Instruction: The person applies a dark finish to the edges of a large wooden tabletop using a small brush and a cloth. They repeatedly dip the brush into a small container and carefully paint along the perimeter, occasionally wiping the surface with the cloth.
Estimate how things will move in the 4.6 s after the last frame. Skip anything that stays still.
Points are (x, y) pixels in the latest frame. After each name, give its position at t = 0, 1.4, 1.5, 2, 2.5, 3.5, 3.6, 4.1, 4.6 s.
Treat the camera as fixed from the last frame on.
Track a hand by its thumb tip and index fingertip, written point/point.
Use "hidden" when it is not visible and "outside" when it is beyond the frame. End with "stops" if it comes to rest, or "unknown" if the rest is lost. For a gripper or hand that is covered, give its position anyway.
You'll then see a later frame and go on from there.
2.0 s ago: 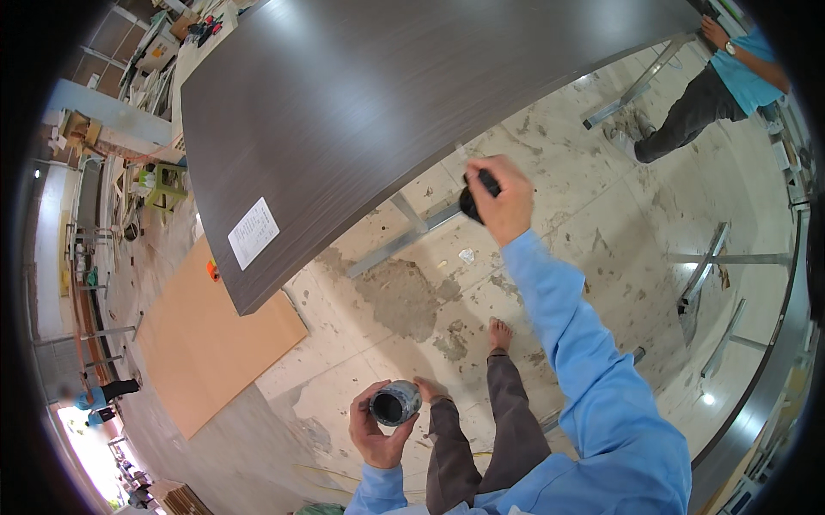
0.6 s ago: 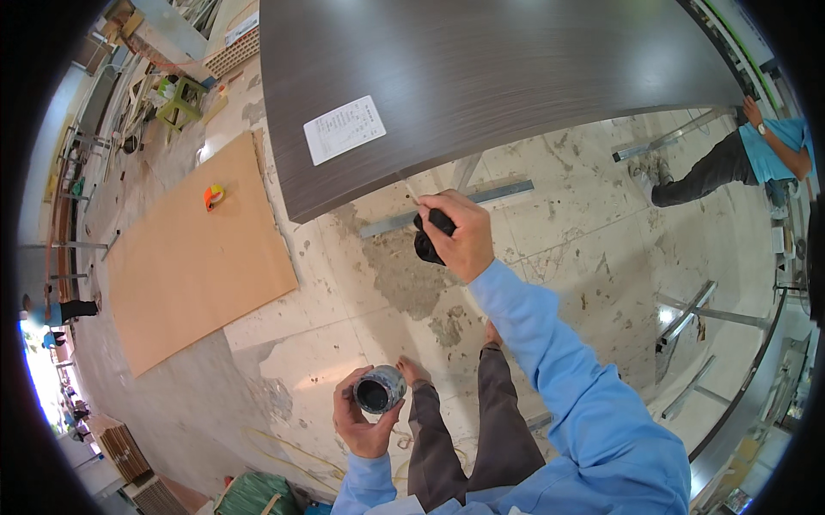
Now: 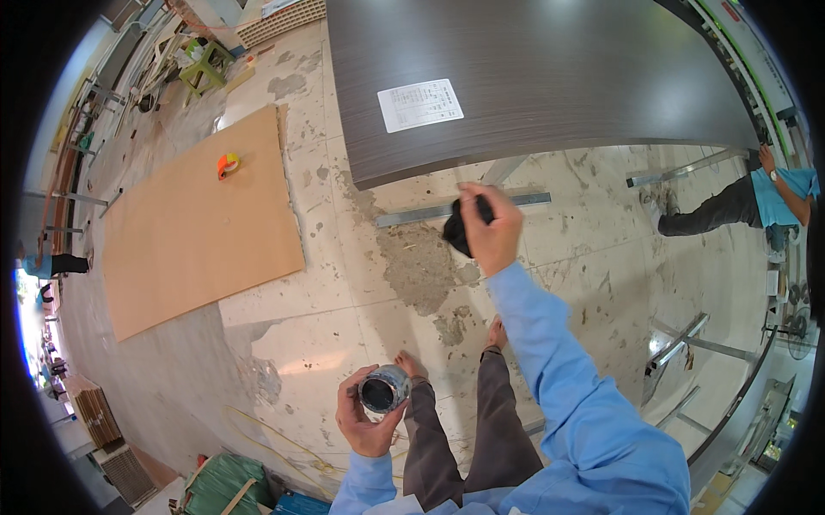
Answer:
small jar of dark finish: (384, 390) (356, 399) (358, 397) (350, 390) (423, 351) (313, 333) (255, 324) (157, 197) (205, 36)
small thin brush: (462, 182) (384, 195) (363, 203) (414, 253) (702, 112) (479, 250) (419, 284) (280, 102) outside
black cloth: (465, 224) (399, 240) (388, 248) (427, 288) (696, 133) (568, 222) (446, 309) (285, 159) (332, 20)
left hand: (410, 400)/(368, 371) (381, 406)/(338, 380) (381, 406)/(338, 380) (375, 396)/(335, 374) (452, 357)/(409, 331) (339, 351)/(284, 308) (286, 342)/(233, 301) (169, 209)/(152, 183) (207, 47)/(207, 23)
right hand: (458, 198)/(458, 188) (391, 207)/(393, 202) (377, 219)/(378, 215) (414, 271)/(418, 261) (699, 121)/(702, 120) (587, 180)/(585, 179) (423, 292)/(424, 287) (272, 123)/(283, 123) (341, 0)/(346, 3)

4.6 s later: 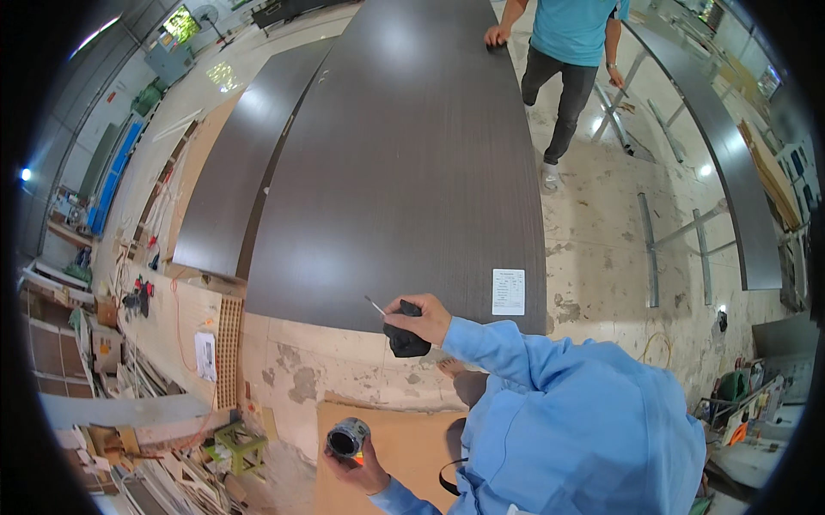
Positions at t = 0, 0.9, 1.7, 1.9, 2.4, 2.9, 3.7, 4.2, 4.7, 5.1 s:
small jar of dark finish: (347, 439) (293, 341) (327, 379) (333, 386) (338, 385) (352, 387) (364, 391) (356, 392) (357, 388) (345, 391)
small thin brush: (378, 308) (341, 357) (312, 392) (319, 395) (328, 401) (354, 408) (374, 420) (363, 417) (367, 414) (497, 402)
black cloth: (406, 331) (365, 398) (320, 400) (326, 400) (343, 412) (374, 422) (395, 435) (383, 430) (390, 428) (489, 427)
left hand: (365, 438)/(327, 436) (307, 355)/(287, 324) (337, 394)/(318, 366) (341, 400)/(322, 373) (350, 400)/(328, 374) (364, 401)/(341, 374) (374, 406)/(352, 377) (370, 407)/(348, 378) (370, 405)/(348, 376) (354, 407)/(341, 375)
right hand: (388, 319)/(385, 316) (359, 375)/(349, 364) (329, 403)/(325, 397) (337, 404)/(332, 398) (347, 414)/(344, 409) (373, 423)/(369, 417) (393, 432)/(386, 425) (395, 431)/(384, 426) (400, 429)/(392, 422) (492, 410)/(496, 405)

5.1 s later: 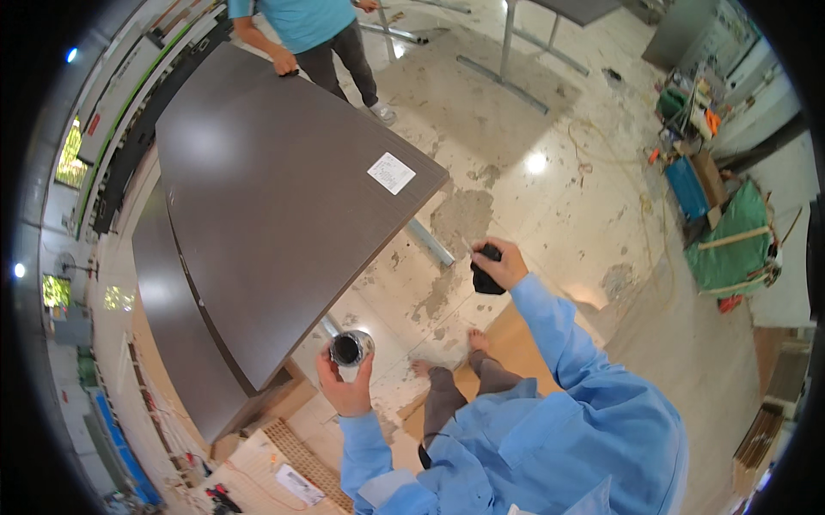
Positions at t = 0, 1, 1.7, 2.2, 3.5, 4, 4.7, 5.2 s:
small jar of dark finish: (349, 349) (401, 355) (402, 355) (399, 360) (389, 370) (388, 371) (375, 390) (366, 404)
small thin brush: (468, 246) (446, 190) (435, 200) (412, 231) (434, 206) (399, 247) (402, 238) (371, 280)
black cloth: (487, 270) (458, 210) (449, 218) (431, 244) (446, 227) (416, 261) (414, 261) (385, 294)
left hand: (369, 355)/(334, 339) (418, 366)/(389, 343) (420, 365)/(392, 342) (417, 370)/(389, 348) (408, 378)/(379, 356) (407, 380)/(377, 359) (392, 398)/(362, 378) (383, 410)/(354, 393)
right hand: (471, 255)/(471, 250) (452, 196)/(453, 193) (440, 207)/(441, 203) (421, 231)/(420, 226) (437, 216)/(438, 211) (409, 251)/(408, 245) (407, 249)/(408, 243) (376, 286)/(375, 281)

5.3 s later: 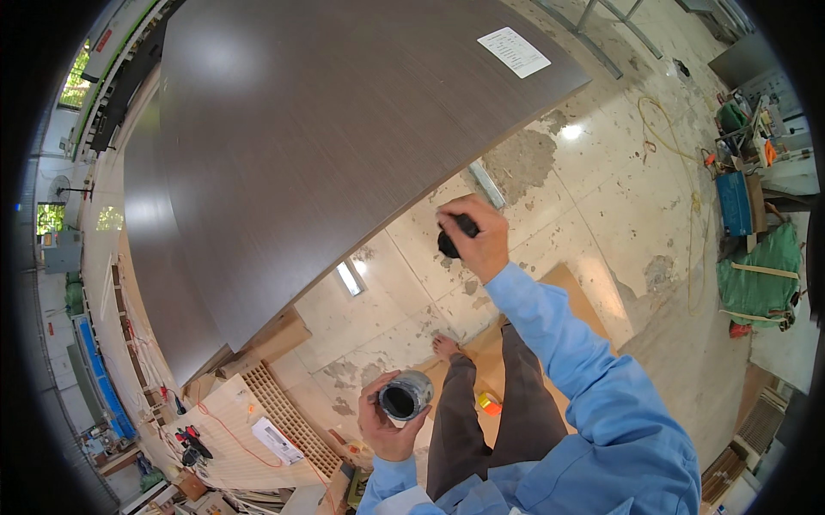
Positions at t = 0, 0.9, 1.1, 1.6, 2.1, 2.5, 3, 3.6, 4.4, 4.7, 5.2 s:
small jar of dark finish: (405, 397) (406, 385) (410, 383) (387, 399) (367, 410) (366, 400) (353, 394) (305, 413) (310, 426) (311, 421) (296, 418)
small thin brush: (434, 209) (517, 145) (569, 111) (418, 230) (429, 216) (424, 219) (361, 272) (360, 304) (372, 256) (376, 261) (338, 290)
black cloth: (455, 236) (532, 178) (568, 153) (436, 257) (440, 255) (441, 258) (388, 300) (374, 332) (387, 288) (387, 296) (353, 320)
left hand: (428, 408)/(386, 378) (431, 395)/(388, 365) (437, 393)/(393, 362) (412, 409)/(370, 381) (391, 420)/(352, 394) (390, 411)/(350, 384) (378, 407)/(335, 375) (321, 428)/(295, 395) (323, 440)/(304, 408) (325, 437)/(305, 404) (310, 431)/(290, 400)
right hand: (450, 210)/(454, 203) (529, 155)/(531, 149) (569, 127)/(572, 125) (423, 238)/(425, 228) (421, 243)/(422, 234) (435, 239)/(435, 233) (387, 279)/(382, 270) (367, 313)/(370, 307) (381, 269)/(383, 267) (380, 278)/(379, 274) (346, 308)/(338, 304)

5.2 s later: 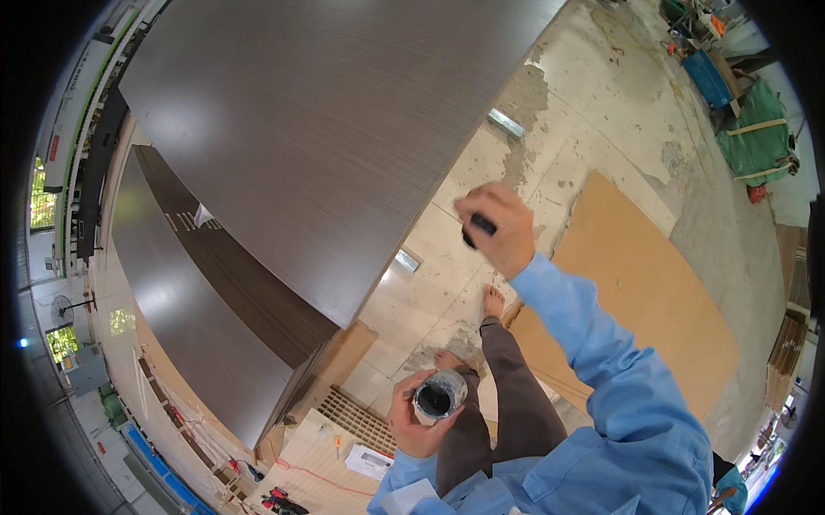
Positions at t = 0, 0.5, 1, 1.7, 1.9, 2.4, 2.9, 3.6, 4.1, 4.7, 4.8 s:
small jar of dark finish: (438, 397) (421, 410) (416, 417) (417, 422) (415, 424) (413, 428) (404, 436) (393, 439) stops
small thin brush: (450, 202) (435, 227) (431, 234) (409, 269) (433, 225) (391, 293) (430, 243) (390, 294) (382, 306) (397, 283) (382, 304)
black cloth: (478, 229) (465, 250) (462, 262) (443, 289) (467, 259) (426, 317) (455, 277) (419, 322) (411, 334) (423, 319) (412, 331)
left hand: (461, 406)/(423, 376) (445, 420)/(405, 392) (439, 427)/(402, 401) (440, 431)/(402, 406) (439, 433)/(400, 408) (435, 439)/(394, 414) (427, 444)/(388, 421) (417, 446)/(375, 426) stops
right hand: (462, 223)/(458, 214) (453, 233)/(449, 226) (452, 245)/(445, 237) (435, 275)/(426, 274) (457, 254)/(452, 243) (425, 288)/(413, 286) (440, 271)/(431, 266) (405, 313)/(397, 311) (401, 316)/(394, 309) (411, 318)/(401, 309) (415, 311)/(403, 301)

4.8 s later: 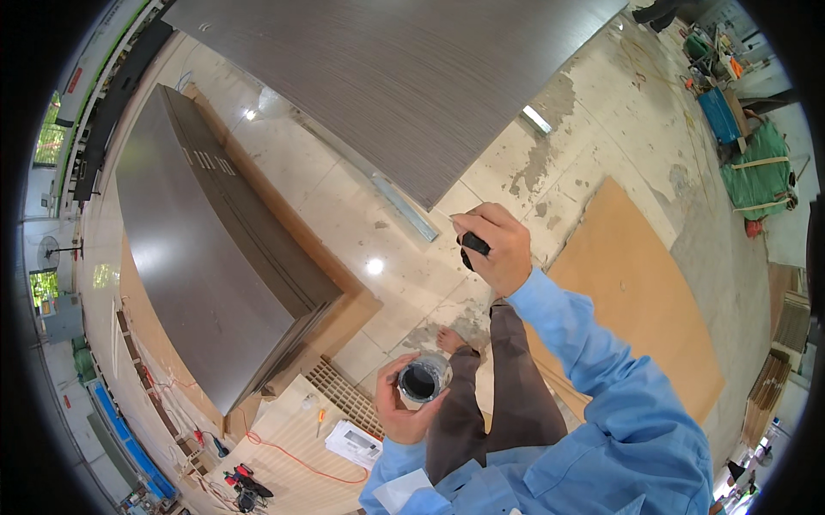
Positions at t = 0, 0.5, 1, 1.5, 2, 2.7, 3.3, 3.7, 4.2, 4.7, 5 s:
small jar of dark finish: (423, 379) (421, 379) (419, 379) (413, 381) (372, 366) (283, 90) (270, 32) (257, 32) (228, 22) (227, 19) (243, 25)
small thin brush: (445, 216) (492, 171) (481, 180) (462, 206) (493, 229) (242, 46) outside outside (205, 4) (201, 3) (224, 8)
black cloth: (472, 248) (509, 213) (504, 217) (482, 238) (518, 269) (260, 45) outside outside outside (204, 1) (228, 9)
left hand: (447, 393)/(407, 362) (446, 392)/(406, 361) (443, 392)/(401, 363) (438, 392)/(395, 364) (398, 374)/(354, 348) (309, 105)/(271, 73) (281, 42)/(271, 13) (264, 44)/(258, 19) (228, 34)/(235, 7) (225, 32)/(234, 5) (241, 38)/(251, 11)
right hand: (475, 230)/(470, 213) (499, 201)/(499, 189) (504, 186)/(502, 178) (472, 218)/(471, 210) (504, 240)/(504, 231) (279, 29)/(270, 17) outside outside outside (210, 0)/outside (229, 17)/(226, 2)

